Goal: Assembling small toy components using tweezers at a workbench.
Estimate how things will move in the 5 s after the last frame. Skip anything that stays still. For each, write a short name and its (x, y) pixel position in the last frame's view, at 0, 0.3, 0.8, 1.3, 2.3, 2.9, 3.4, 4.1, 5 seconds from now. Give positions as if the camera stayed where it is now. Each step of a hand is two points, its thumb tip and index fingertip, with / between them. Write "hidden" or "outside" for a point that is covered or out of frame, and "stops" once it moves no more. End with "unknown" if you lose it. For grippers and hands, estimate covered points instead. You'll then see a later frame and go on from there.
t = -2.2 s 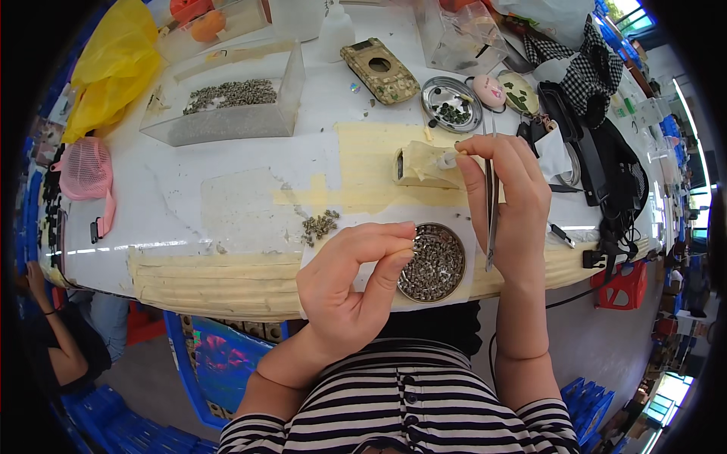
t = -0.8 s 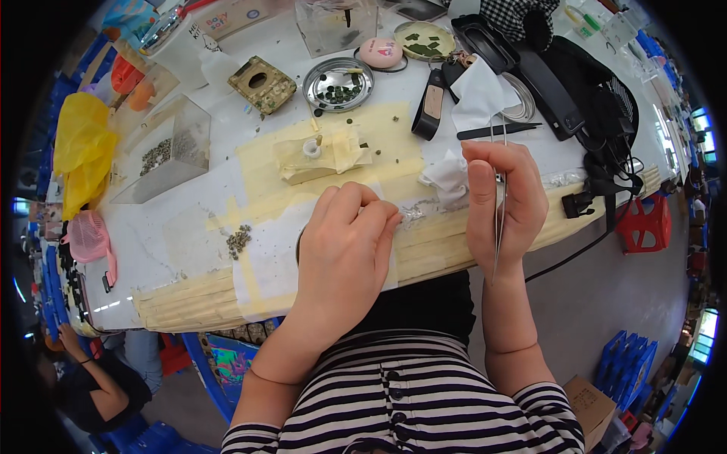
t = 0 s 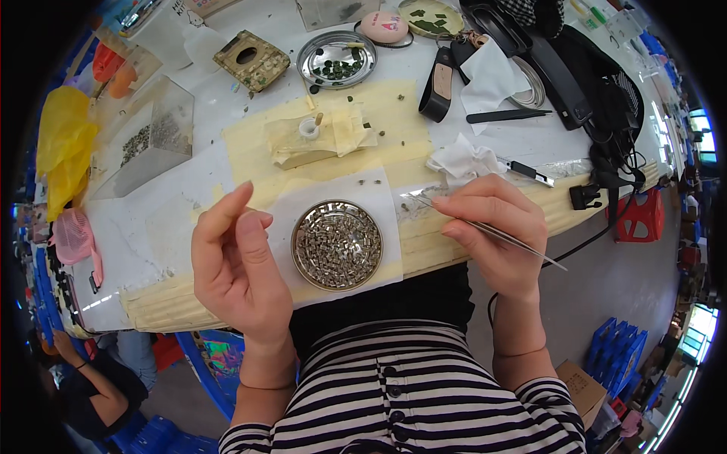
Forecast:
metal tweezers: (491, 230) (486, 222) (494, 222) (385, 341) (371, 354) (365, 351) (390, 342) (386, 331) (395, 326)
left hand: (236, 215)/(248, 198) (250, 218)/(268, 200) (232, 264)/(265, 275) (279, 312)/(299, 336) (297, 314)/(311, 341) (300, 317)/(313, 341) (303, 280)/(296, 270) (313, 282)/(299, 280) (323, 287)/(303, 279)
right hand: (439, 229)/(443, 204) (436, 221)/(437, 194) (446, 218)/(449, 193) (345, 362)/(332, 316) (335, 376)/(325, 333) (335, 378)/(323, 332) (377, 388)/(339, 320) (373, 381)/(342, 335) (386, 369)/(351, 338)

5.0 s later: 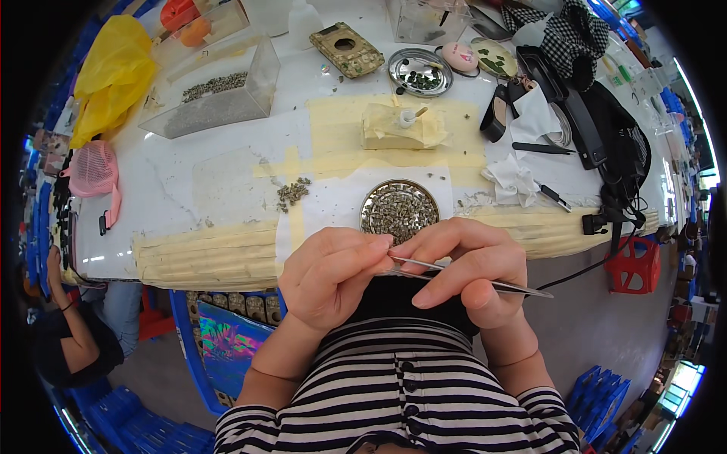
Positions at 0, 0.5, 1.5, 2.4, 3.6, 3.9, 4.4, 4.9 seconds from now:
metal tweezers: (470, 279) (467, 276) (462, 281) (452, 268) (459, 284) (458, 282) (477, 262) (462, 284)
right hand: (466, 313)/(419, 296) (469, 298)/(418, 290) (473, 324)/(411, 296) (488, 287)/(411, 281) (417, 314)/(400, 272) (414, 305)/(398, 270) (431, 280)/(420, 244) (425, 315)/(403, 268)

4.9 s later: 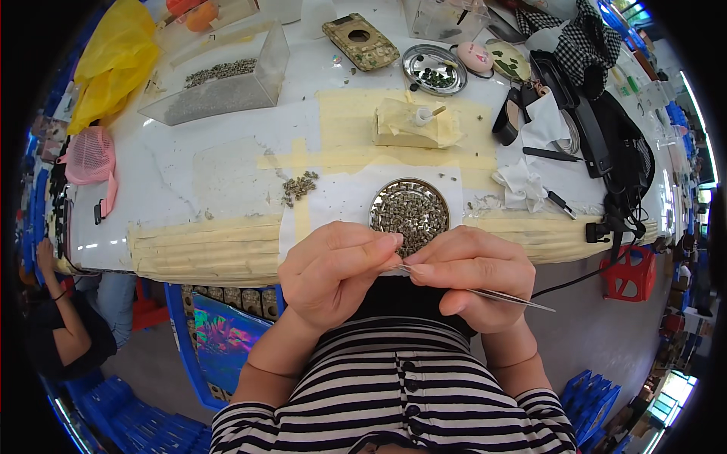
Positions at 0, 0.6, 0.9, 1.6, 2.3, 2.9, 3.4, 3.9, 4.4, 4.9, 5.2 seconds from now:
metal tweezers: (476, 291) (475, 292) (474, 292) (496, 307) (453, 318) (448, 313) (457, 310) (471, 315) (458, 314) (459, 314) (467, 313)
left hand: (394, 258)/(391, 241) (395, 256)/(393, 242) (393, 252)/(388, 238) (387, 253)/(382, 246) (385, 265)/(387, 247) (379, 268)/(385, 245) (379, 267)/(389, 246) (385, 264)/(390, 243) stops
right hand: (439, 321)/(416, 271) (421, 308)/(411, 273) (419, 304)/(411, 274) (439, 314)/(441, 258) (435, 283)/(424, 261) (430, 280)/(427, 264) (425, 270)/(420, 267) (425, 269)/(427, 258) (430, 274)/(424, 257) (425, 264)/(421, 258) (421, 267)/(421, 260)

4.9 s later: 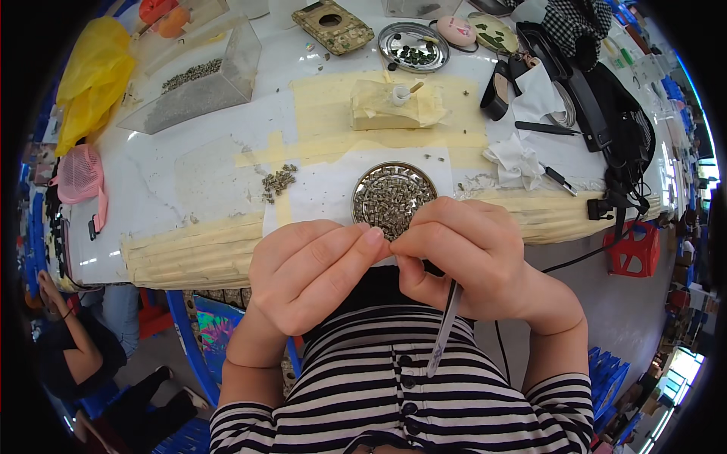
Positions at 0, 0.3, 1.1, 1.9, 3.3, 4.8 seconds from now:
metal tweezers: (452, 304) (460, 304) (461, 298) (461, 292) (492, 307) (531, 235)
left hand: (372, 246)/(375, 233) (370, 250)/(373, 239) (373, 258)/(368, 239) (369, 257)/(368, 232) (264, 257)/(288, 262) (291, 180)/(286, 166)
right hand: (414, 252)/(407, 247) (408, 257)/(406, 250) (407, 262)/(403, 255) (405, 259)/(403, 252) (422, 267)/(435, 255) (505, 189)/(508, 193)

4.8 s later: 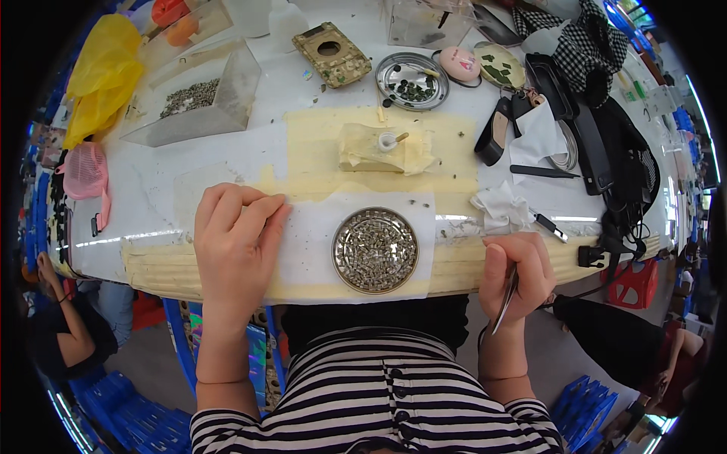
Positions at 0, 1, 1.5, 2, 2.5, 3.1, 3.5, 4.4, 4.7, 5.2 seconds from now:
metal tweezers: (510, 286) (447, 324) (438, 325) (437, 331) (439, 330) (438, 329) (429, 325) stops
left hand: (281, 213)/(276, 201) (363, 270)/(340, 211) (368, 264)/(368, 247) (359, 262)/(357, 248) (361, 261)/(357, 247) (354, 263)/(364, 249) (366, 265)/(367, 244) (362, 273)/(361, 254) stops
right hand: (490, 238)/(492, 243) (389, 268)/(389, 248) (391, 258)/(391, 247) (392, 266)/(379, 251) (394, 263)/(379, 255) (385, 265)/(372, 247) (392, 256)/(382, 232) (383, 266)/(375, 246) (382, 265)/(370, 243) (384, 265)/(376, 244)

